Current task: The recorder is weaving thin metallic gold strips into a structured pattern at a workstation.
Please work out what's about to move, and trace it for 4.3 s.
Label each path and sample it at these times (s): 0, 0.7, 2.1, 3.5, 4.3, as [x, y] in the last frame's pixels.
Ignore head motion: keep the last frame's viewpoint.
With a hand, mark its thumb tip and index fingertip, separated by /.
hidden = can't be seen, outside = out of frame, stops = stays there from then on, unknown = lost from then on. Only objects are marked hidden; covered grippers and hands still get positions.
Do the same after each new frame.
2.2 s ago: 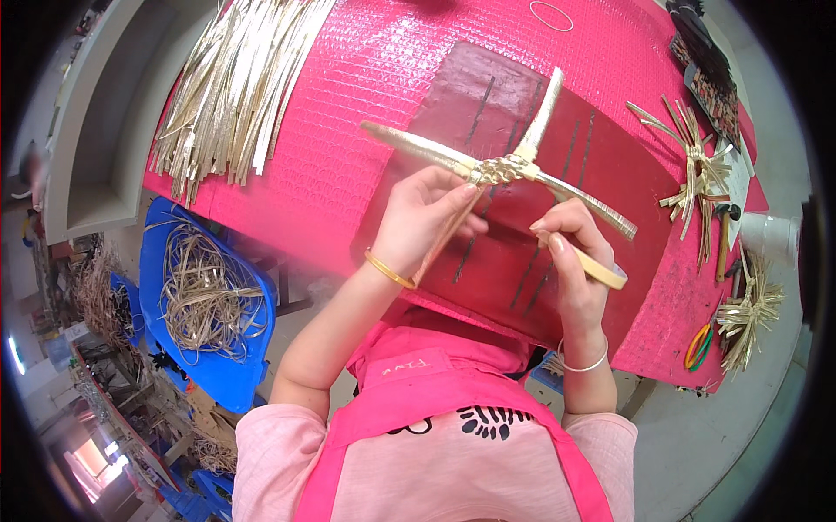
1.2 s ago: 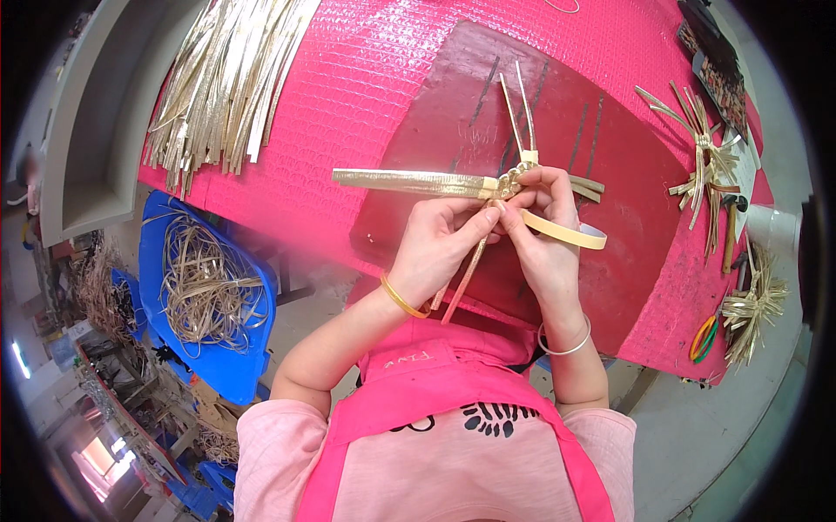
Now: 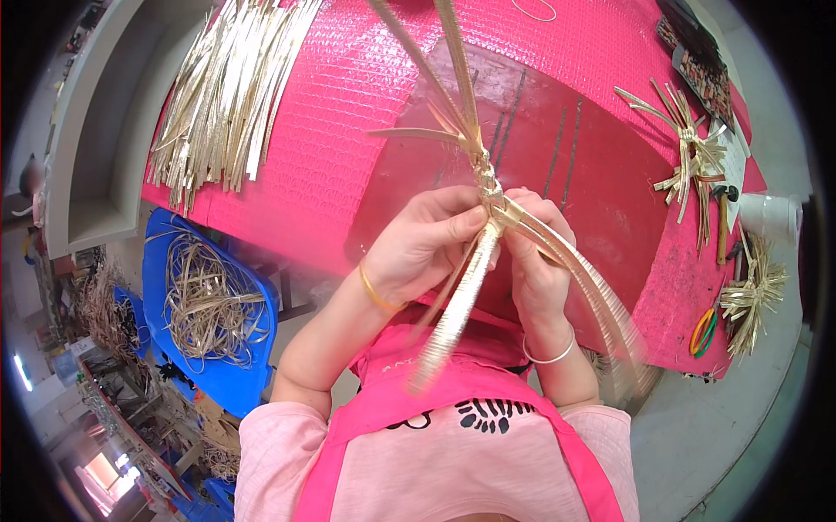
woven gold strip piece: [489, 189] [527, 179] [690, 137] hidden hidden
roll of yellowish tape: hidden [570, 240] [590, 227] stops
left hand: [479, 214]/[498, 195] [494, 209]/[497, 185] [564, 260]/[576, 257] [483, 254]/[495, 250] [301, 54]/[298, 56]
right hand: [501, 228]/[504, 218] [512, 207]/[518, 217] [684, 128]/[703, 137] unknown

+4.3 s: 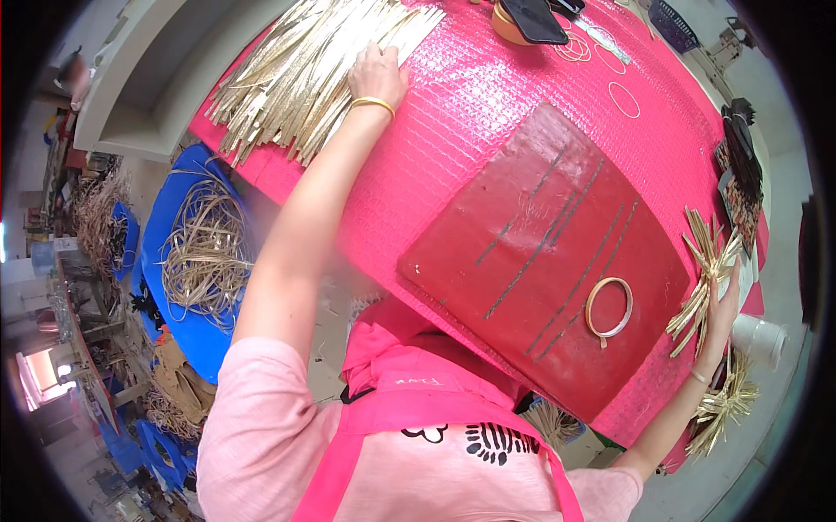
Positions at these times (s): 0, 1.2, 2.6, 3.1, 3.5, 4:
woven gold strip piece: hidden [581, 232] [565, 218] [565, 229] [586, 226] [575, 219]
left hand: [400, 58]/[396, 59] [476, 198]/[467, 194] [553, 213]/[560, 198] [562, 216]/[554, 203] [567, 221]/[578, 209] [566, 220]/[572, 203]
right hand: [714, 280]/[733, 258] [585, 225]/[586, 211] [578, 226]/[573, 213] [579, 243]/[576, 228] [597, 238]/[595, 220] [594, 229]/[586, 212]

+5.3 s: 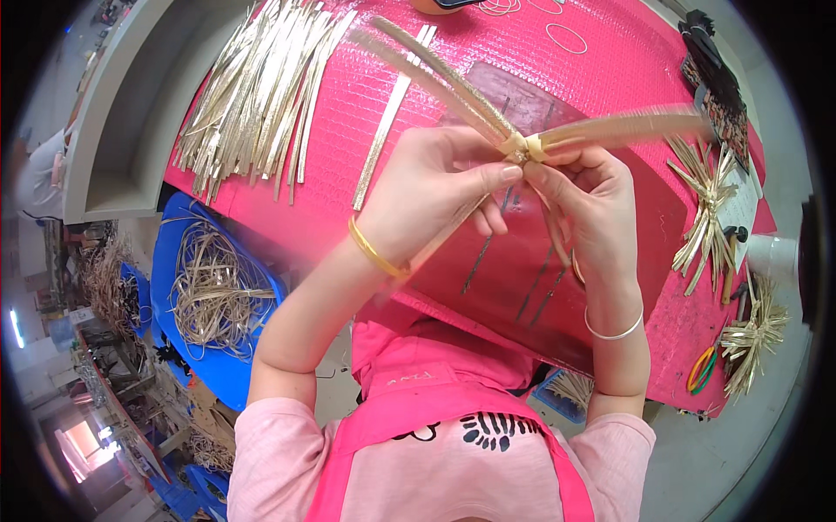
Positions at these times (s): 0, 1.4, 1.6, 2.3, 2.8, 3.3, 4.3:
woven gold strip piece: [522, 151] [515, 170] [511, 168] [508, 158] [526, 142] [524, 152] [526, 165]
left hand: [517, 169]/[522, 161] [485, 172]/[486, 162] [489, 187]/[490, 169] [496, 169]/[489, 178] [520, 154]/[517, 171] [515, 172]/[513, 169] [506, 174]/[498, 169]
right hand: [535, 168]/[537, 157] [520, 187]/[511, 182] [524, 184]/[517, 174] [514, 180]/[526, 166] [530, 166]/[533, 158] [540, 174]/[531, 160] [530, 184]/[518, 168]

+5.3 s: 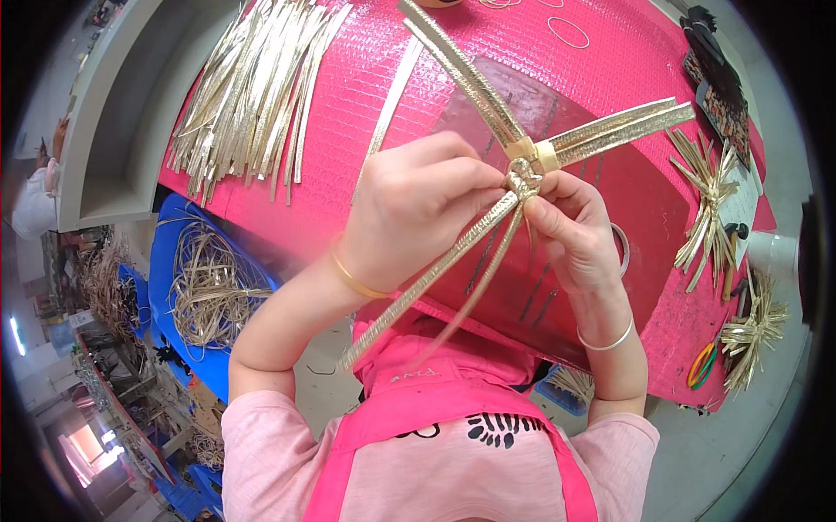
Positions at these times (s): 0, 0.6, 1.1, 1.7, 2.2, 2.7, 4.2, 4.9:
roll of yellowish tape: [614, 252] [614, 252] [614, 252] [614, 252] [614, 252] [614, 252] [614, 252] [620, 219]
woven gold strip piece: [524, 175] [530, 140] [534, 172] [518, 175] [521, 159] [509, 133] [528, 161] [531, 201]
left hand: [481, 188]/[494, 168] [523, 158]/[519, 164] [505, 183]/[503, 167] [493, 179]/[499, 173] [499, 190]/[506, 182] [500, 144]/[510, 154] [519, 190]/[525, 189] [513, 234]/[517, 235]
right hand: [534, 207]/[522, 192] [537, 174]/[544, 158] [538, 178]/[532, 175] [525, 181]/[521, 173] [526, 171]/[516, 168] [517, 168]/[515, 156] [546, 186]/[542, 189] [650, 215]/[640, 198]

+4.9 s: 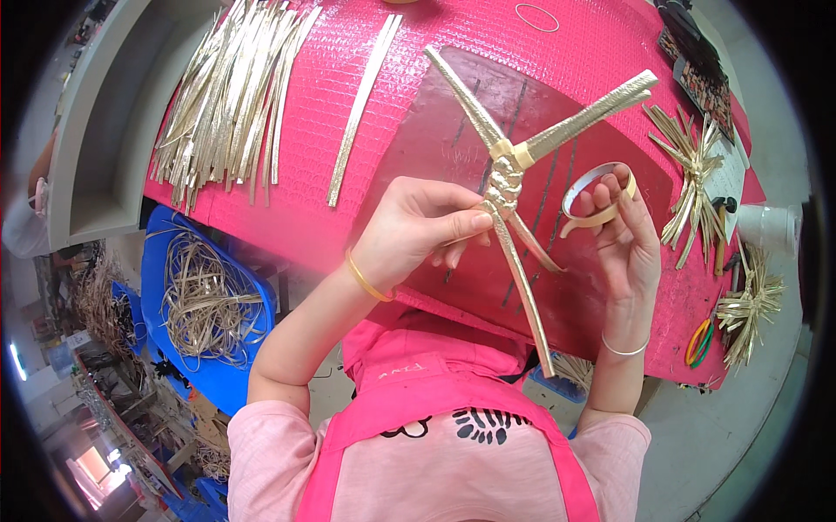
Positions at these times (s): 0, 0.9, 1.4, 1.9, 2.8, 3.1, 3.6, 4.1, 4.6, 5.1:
roll of yellowish tape: [598, 196] [590, 232] [580, 247] [578, 239] [569, 267] [562, 245] [565, 244] [560, 251] [591, 274] [562, 198]
woven gold strip piece: [503, 183] [522, 215] [510, 161] [515, 167] [534, 205] [543, 199] [505, 168] [492, 164] [479, 148] [466, 153]
left hand: [486, 217]/[491, 219] [501, 243]/[512, 240] [496, 196]/[511, 187] [490, 205]/[502, 187] [481, 205]/[496, 192] [505, 208]/[503, 197] [495, 215]/[494, 198] [491, 196]/[495, 182] [480, 194]/[487, 173] [447, 190]/[434, 188]
right hand: [630, 190]/[618, 174] [524, 216]/[522, 213] [517, 202]/[516, 205] [511, 200]/[517, 209] [522, 233]/[529, 211] [521, 220]/[530, 200] [517, 200]/[522, 194] [509, 200]/[516, 213] [614, 249]/[581, 185] [494, 163]/[501, 172]

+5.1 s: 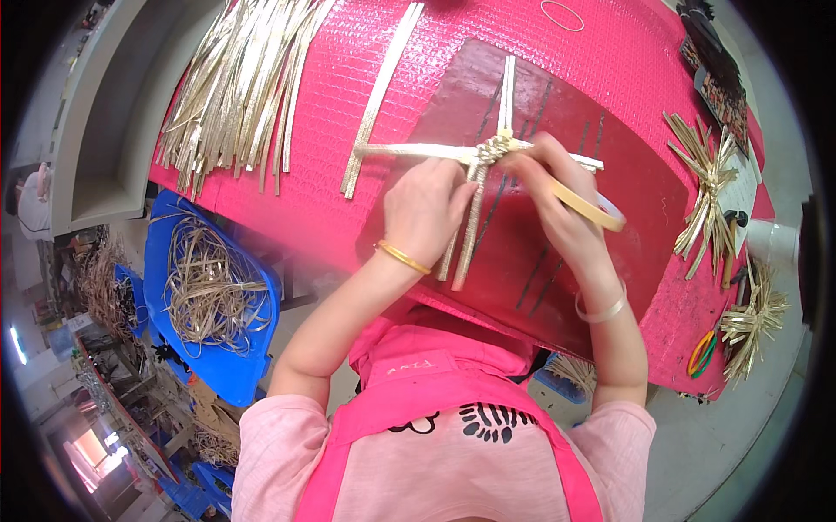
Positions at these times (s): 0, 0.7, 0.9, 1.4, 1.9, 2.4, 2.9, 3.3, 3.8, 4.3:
roll of yellowish tape: [587, 204] [572, 241] [567, 233] [559, 258] [560, 270] [569, 250] [572, 235] [605, 208] [581, 225] [581, 225]
woven gold strip piece: [492, 150] [510, 175] [513, 182] [528, 192] [499, 201] [521, 195] [542, 174] [522, 156] [722, 209] [711, 183]
pair of flat gold strips: [378, 98] [378, 98] [378, 98] [378, 98] [378, 98] [378, 98] [378, 98] [378, 98] [378, 98] [399, 70]
left hand: [468, 186]/[455, 183] [484, 204]/[496, 198] [484, 207]/[496, 202] [483, 202]/[496, 201] [488, 223]/[495, 201] [493, 239]/[497, 220] [513, 211]/[527, 195] [492, 198]/[501, 186] [587, 226]/[596, 217] [393, 70]/[387, 71]
right hand: [519, 163]/[525, 172] [511, 210]/[511, 221] [505, 204]/[503, 223] [517, 227]/[515, 216] [514, 234]/[516, 231] [503, 225]/[518, 223] [546, 207]/[540, 213] [559, 216]/[548, 204] [707, 213]/[705, 188] [557, 171]/[538, 153]

